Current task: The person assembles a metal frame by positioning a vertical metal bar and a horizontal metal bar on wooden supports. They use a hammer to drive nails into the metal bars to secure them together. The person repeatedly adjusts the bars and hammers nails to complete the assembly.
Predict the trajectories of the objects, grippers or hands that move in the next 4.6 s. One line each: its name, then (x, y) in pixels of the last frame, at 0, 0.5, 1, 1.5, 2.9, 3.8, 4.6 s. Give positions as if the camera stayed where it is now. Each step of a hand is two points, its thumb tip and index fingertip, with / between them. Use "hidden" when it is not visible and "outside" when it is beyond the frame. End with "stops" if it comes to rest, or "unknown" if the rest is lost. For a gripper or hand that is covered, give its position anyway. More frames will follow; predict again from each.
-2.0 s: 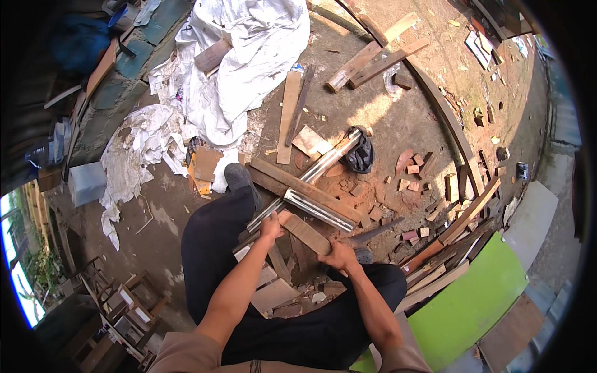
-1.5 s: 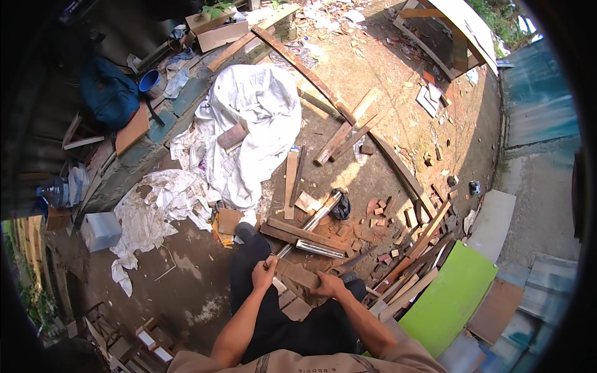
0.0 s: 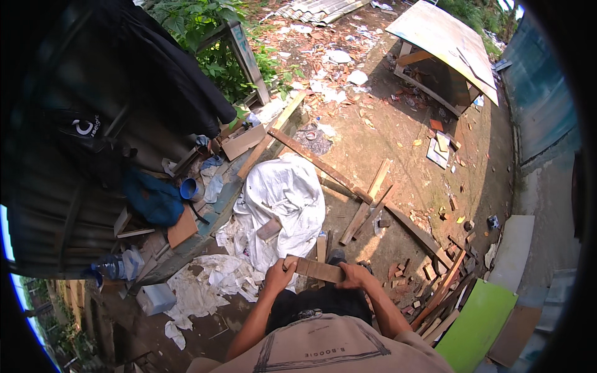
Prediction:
short wooden bar with grey metal facing: (315, 269) (336, 247) (354, 230) (362, 240) (397, 258) (367, 238) (364, 251)
left hand: (296, 263)/(287, 265) (318, 236)/(309, 241) (344, 210)/(344, 205) (364, 225)/(357, 216) (405, 238)/(400, 232) (369, 216)/(359, 214) (333, 222)/(329, 224)
right hand: (337, 287)/(340, 268) (354, 266)/(359, 248) (352, 254)/(367, 248) (354, 257)/(371, 259) (389, 271)/(401, 275) (365, 251)/(377, 250) (358, 257)/(365, 261)

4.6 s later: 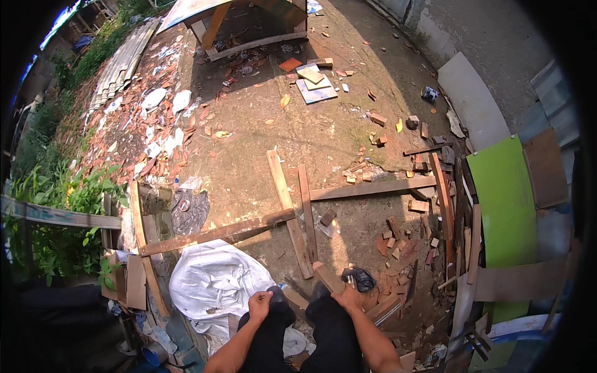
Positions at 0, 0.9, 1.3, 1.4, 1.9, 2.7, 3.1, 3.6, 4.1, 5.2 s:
short wooden bar with grey metal facing: (333, 282) (333, 230) (329, 243) (330, 246) (318, 238) (308, 234) (320, 238) (332, 237) (330, 236) (314, 229)
dark wooden beam with pale end crosspieces: (219, 233) (219, 233) (216, 224) (216, 223) (217, 222) (198, 215) (212, 210) (235, 200) (240, 204) (262, 203)
left hand: (271, 293)/(270, 297) (210, 221)/(213, 231) (188, 227)/(196, 237) (186, 227)/(194, 230) (191, 231)/(201, 228) (190, 232)/(190, 214) (206, 226)/(209, 203) (243, 200)/(242, 194) (245, 205)/(244, 198) (270, 204)/(268, 197)
right hand: (332, 297)/(346, 287) (346, 233)/(350, 223) (342, 248)/(346, 235) (343, 250)/(346, 237) (333, 240)/(336, 228) (324, 238)/(329, 225) (334, 242)/(341, 230) (344, 242)/(352, 231) (341, 239)/(347, 227) (324, 225)/(319, 219)

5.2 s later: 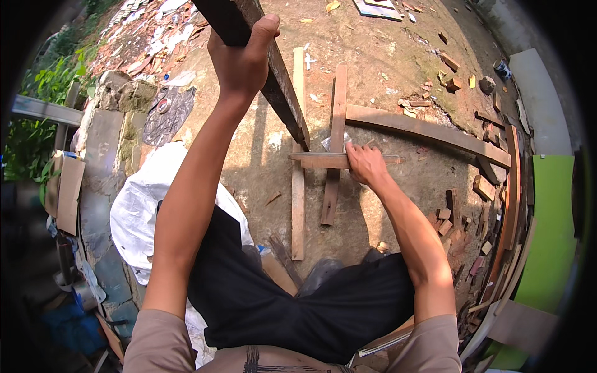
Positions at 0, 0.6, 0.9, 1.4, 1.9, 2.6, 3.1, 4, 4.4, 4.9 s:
short wooden bar with grey metal facing: (343, 160) (349, 169) (342, 172) (369, 174) (411, 213) (415, 234) stops
dark wooden beam with pale end crosspieces: (250, 37) (263, 38) (254, 42) (254, 35) (265, 37) (262, 35) (276, 35) (277, 31) (280, 31) (269, 32)
brown wooden beam with reddish end crosspieces: (431, 131) (431, 131) (431, 131) (431, 131) (431, 131) (435, 134) (453, 131) (457, 138) (458, 139) (456, 129)
left hand: (265, 21)/(266, 20) (288, 18)/(281, 30) (276, 22)/(276, 32) (281, 23)/(281, 29) (284, 20)/(279, 14) (279, 19)/(277, 15) (299, 13)/(295, 12) (299, 16)/(293, 10) (304, 17)/(297, 11) (290, 17)/(288, 13)
right hand: (358, 163)/(353, 151) (353, 167)/(347, 145) (348, 166)/(341, 144) (369, 159)/(367, 150) (404, 195)/(410, 192) (330, 175)/(349, 155) (379, 190)/(393, 170) (401, 193)/(413, 190) (394, 191)/(407, 191) (408, 179)/(419, 177)

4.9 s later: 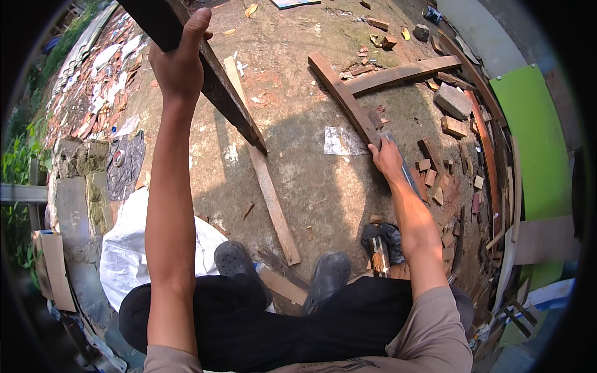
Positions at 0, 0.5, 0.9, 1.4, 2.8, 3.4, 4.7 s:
short wooden bar with grey metal facing: (403, 168) (403, 165) (420, 151) (313, 146) (300, 147) (318, 137) (304, 145)
dark wooden beam with pale end crosspieces: (184, 39) (209, 40) (216, 41) (217, 41) (205, 47) (221, 44) (218, 47)
left hand: (199, 16)/(199, 17) (240, 0)/(225, 16) outside/(231, 8) (248, 4)/(229, 1) (226, 29)/(221, 23) (235, 24)/(227, 19) (238, 26)/(230, 14)
right hand: (377, 146)/(387, 140) (407, 187)/(417, 169) (431, 181)/(438, 165) (355, 142)/(339, 129) (301, 150)/(304, 162) (324, 136)/(328, 129) (293, 124)/(310, 131)

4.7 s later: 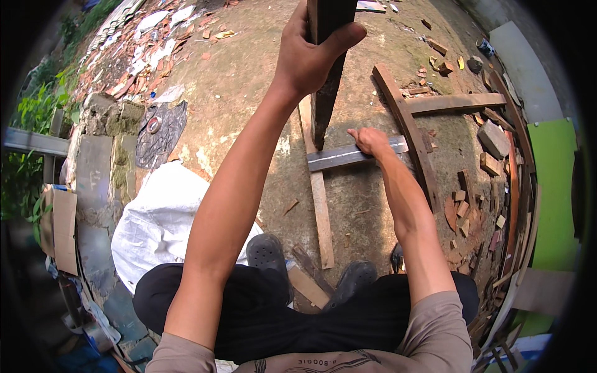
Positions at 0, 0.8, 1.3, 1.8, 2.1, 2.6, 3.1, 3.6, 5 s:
dark wooden beam with pale end crosspieces: (329, 39) (319, 35) (319, 37) (324, 35) (323, 41) (324, 40) (315, 40) (288, 34) (227, 55)
left hand: (362, 27)/(346, 9) (345, 29)/(334, 19) (352, 34)/(333, 18) (349, 30)/(335, 18) (344, 41)/(331, 32) (342, 121)/(318, 89) (329, 129)/(313, 100) (323, 129)/(310, 107) (305, 125)/(299, 120)
right hand: (350, 130)/(362, 140) (351, 129)/(360, 141) (339, 166)/(341, 135) (353, 165)/(338, 140) (356, 159)/(337, 140) (357, 157)/(338, 142) (356, 155)/(338, 142) (353, 152)/(336, 141) (459, 195)/(472, 194)

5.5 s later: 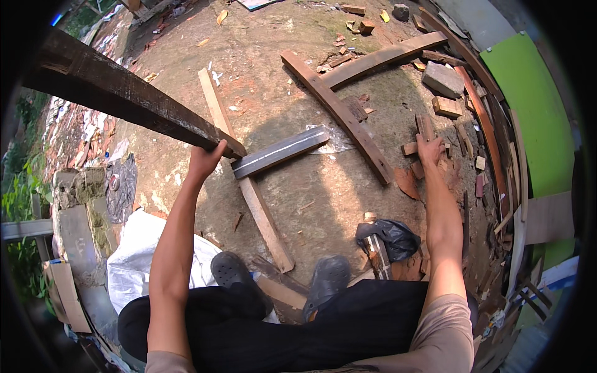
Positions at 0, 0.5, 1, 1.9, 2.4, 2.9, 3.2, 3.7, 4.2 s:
dark wooden beam with pale end crosspieces: (135, 101) (151, 71) (167, 65) (175, 75) (178, 72) (190, 69) (191, 71) (192, 72) (196, 68)
small brown wood offcut: (426, 132) (325, 175) (303, 169) (324, 153) (331, 156) (328, 159) (331, 161) (332, 159) (322, 151)
left hand: (225, 141)/(219, 139) (231, 139)/(223, 139) (236, 140)/(225, 136) (235, 140)/(226, 136) (235, 139)/(226, 135) (239, 140)/(219, 114) stops
right hand: (417, 134)/(436, 139) (336, 182)/(340, 163) (303, 179)/(317, 154) (324, 158)/(339, 132) (333, 149)/(336, 128) (329, 138)/(337, 124) (331, 132)/(341, 136) (337, 165)/(348, 141) (331, 155)/(338, 120)

